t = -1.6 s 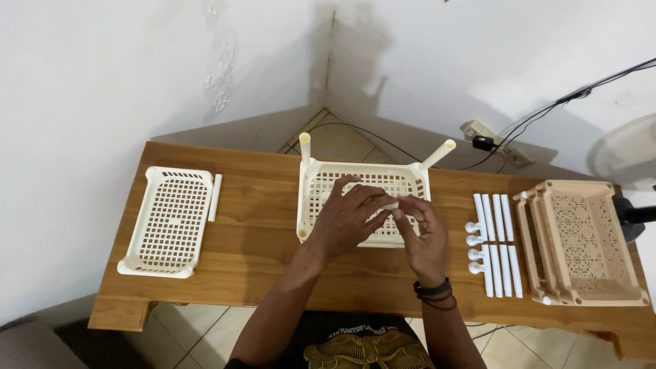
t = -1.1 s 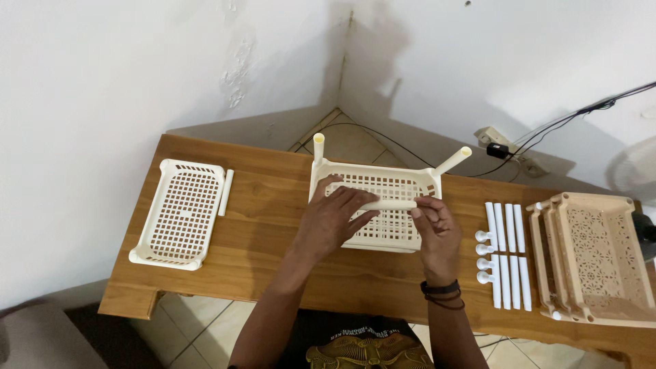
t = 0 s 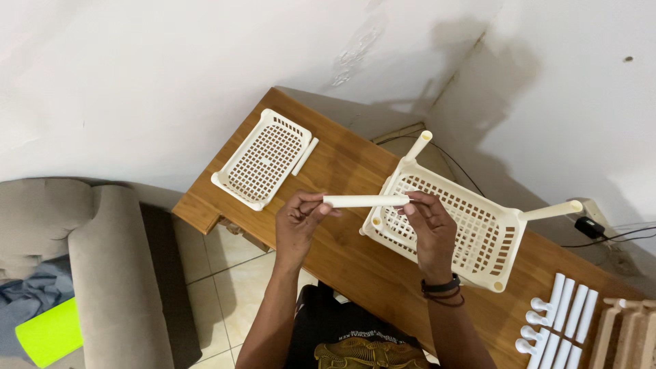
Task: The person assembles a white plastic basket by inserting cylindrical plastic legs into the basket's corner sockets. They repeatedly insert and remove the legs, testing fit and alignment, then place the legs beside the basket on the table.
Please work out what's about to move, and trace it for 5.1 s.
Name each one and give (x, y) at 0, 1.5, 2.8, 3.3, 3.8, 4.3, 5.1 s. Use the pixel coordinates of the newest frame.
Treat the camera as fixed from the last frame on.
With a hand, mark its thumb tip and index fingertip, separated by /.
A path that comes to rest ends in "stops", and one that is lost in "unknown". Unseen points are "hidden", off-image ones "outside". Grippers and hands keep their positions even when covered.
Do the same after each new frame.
cream plastic tube leg: (366, 201) (456, 240) (475, 220) (473, 220) (467, 227) (481, 234) (497, 234)
left hand: (327, 205)/(326, 197) (420, 230)/(421, 215) (448, 212)/(436, 202) (447, 207)/(433, 194) (462, 212)/(460, 199) (495, 260)/(492, 237) (496, 298)/(491, 259)
right hand: (409, 208)/(407, 194) (494, 267)/(498, 254) (512, 248)/(515, 243) (509, 248)/(510, 245) (490, 259)/(491, 249) (489, 237)/(481, 221) (510, 200)/(505, 194)

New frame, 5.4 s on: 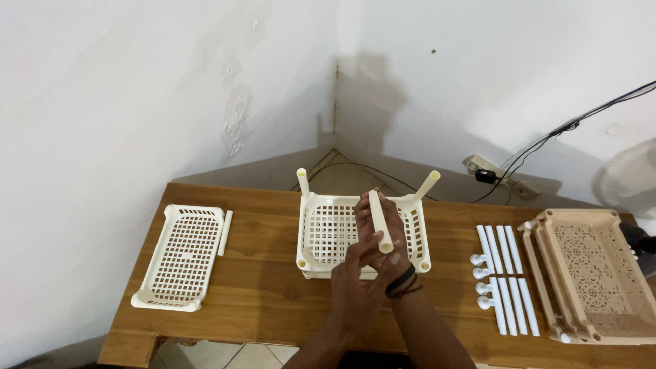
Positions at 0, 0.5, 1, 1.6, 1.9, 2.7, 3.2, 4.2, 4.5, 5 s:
cream plastic tube leg: (379, 220) (372, 214) (367, 217) (366, 220) (365, 220) (369, 215) (365, 211) (366, 219) stops
left hand: (396, 259)/(380, 234) (378, 185)/(371, 184) (353, 178)/(369, 189) (353, 180)/(372, 193) (355, 179)/(373, 194) (329, 213)/(336, 215) (326, 211)/(335, 208) (330, 223)/(337, 212) stops
right hand: (385, 196)/(372, 191) (381, 245)/(368, 247) (382, 244)/(368, 238) (380, 247)/(365, 241) (372, 252)/(370, 246) (398, 221)/(401, 207) (396, 219)/(398, 203) (400, 226)/(404, 215) stops

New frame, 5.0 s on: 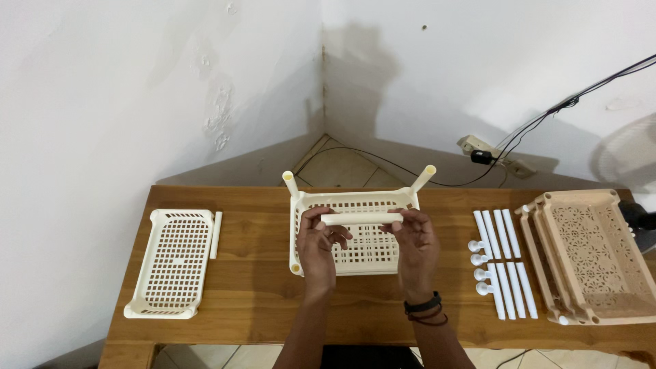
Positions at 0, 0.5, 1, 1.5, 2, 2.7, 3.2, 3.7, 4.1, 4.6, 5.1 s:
cream plastic tube leg: (362, 218) (371, 216) (385, 229) (372, 233) (363, 231) (369, 235) (376, 242) (379, 244) (375, 247) (345, 243) (285, 240)
left hand: (322, 223)/(328, 211) (338, 235)/(341, 215) (367, 263)/(362, 249) (359, 266)/(350, 256) (343, 240)/(346, 231) (355, 213)/(354, 199) (364, 221)/(368, 203) (373, 241)/(368, 218) (373, 245)/(367, 224) (342, 244)/(337, 224) (278, 238)/(278, 219)
right hand: (397, 223)/(401, 212) (409, 219)/(408, 207) (407, 208)/(405, 193) (393, 210)/(391, 197) (381, 229)/(381, 216) (379, 248)/(386, 239) (386, 251)/(376, 234) (386, 252)/(380, 232) (382, 256)/(378, 237) (353, 252)/(351, 234) (287, 246)/(296, 230)

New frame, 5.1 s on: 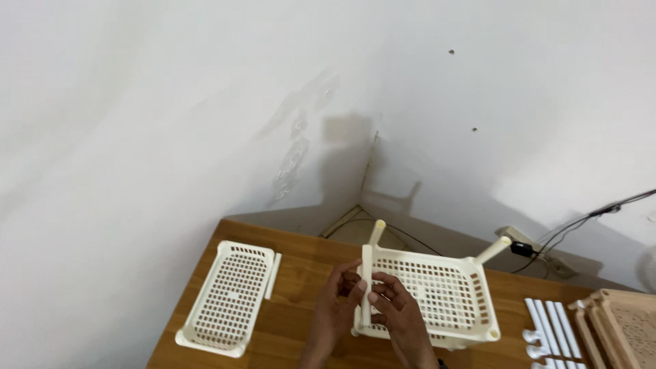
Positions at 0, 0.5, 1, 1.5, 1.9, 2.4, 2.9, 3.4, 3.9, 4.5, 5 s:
cream plastic tube leg: (366, 285) (319, 261) (293, 257) (294, 268) stops
left hand: (364, 281)/(359, 263) (317, 258)/(317, 240) (292, 255)/(295, 241) (292, 264)/(293, 257) (279, 263)/(276, 252) (278, 274)/(272, 263) stops
right hand: (371, 291)/(371, 277) (320, 270)/(328, 257) (293, 262)/(300, 251) (291, 278)/(296, 264) (291, 276)/(303, 257) (291, 276)/(306, 260) (290, 274)/(306, 260) (292, 273)/(307, 262) (293, 273)/(306, 261) stops

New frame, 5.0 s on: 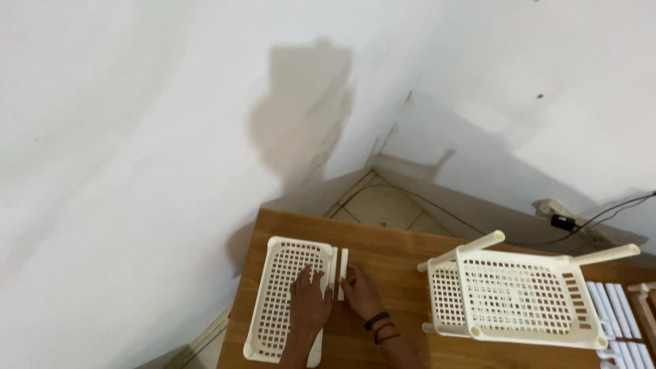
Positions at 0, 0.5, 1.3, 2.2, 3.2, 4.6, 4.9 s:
cream plastic tube leg: (342, 274) (342, 276) (343, 287) stops
cream plastic tube leg: (607, 254) (607, 254) (607, 254) (607, 254) (607, 254) (610, 255) (589, 258)
left hand: (329, 283)/(320, 271) (330, 286)/(319, 273) (340, 268)/(328, 250) (405, 267)/(387, 239) (590, 293)/(569, 268) (555, 276)/(537, 250) (561, 274)/(536, 250)
right hand: (340, 276)/(347, 262) (341, 280)/(349, 267) (344, 276)/(361, 246) (404, 277)/(432, 238) (582, 301)/(614, 263) (620, 258)/(596, 243) (604, 238)/(581, 253)

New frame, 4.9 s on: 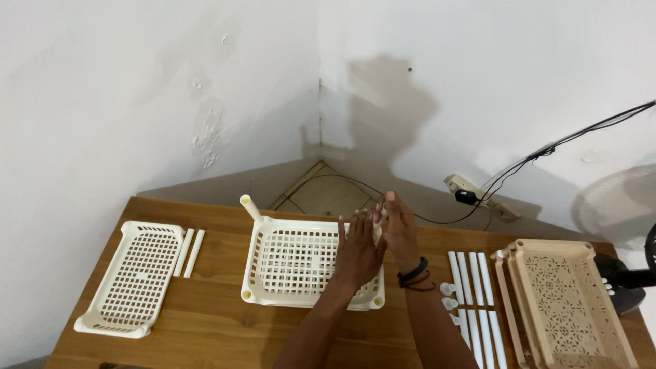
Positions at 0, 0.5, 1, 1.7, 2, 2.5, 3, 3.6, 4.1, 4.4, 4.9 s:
left hand: (385, 236)/(370, 214) (385, 238)/(371, 215) (384, 235)/(368, 215) (389, 241)/(371, 219) (387, 240)/(371, 220) (388, 244)/(375, 227) (386, 242)/(373, 218) stops
right hand: (393, 195)/(380, 211) (383, 183)/(389, 214) (371, 191)/(393, 214) (373, 208)/(387, 228) (372, 205)/(381, 224) (382, 198)/(393, 225) (387, 193)/(382, 213) (380, 191)/(396, 217) (386, 196)/(382, 209) (386, 183)/(388, 212) (374, 194)/(397, 212)

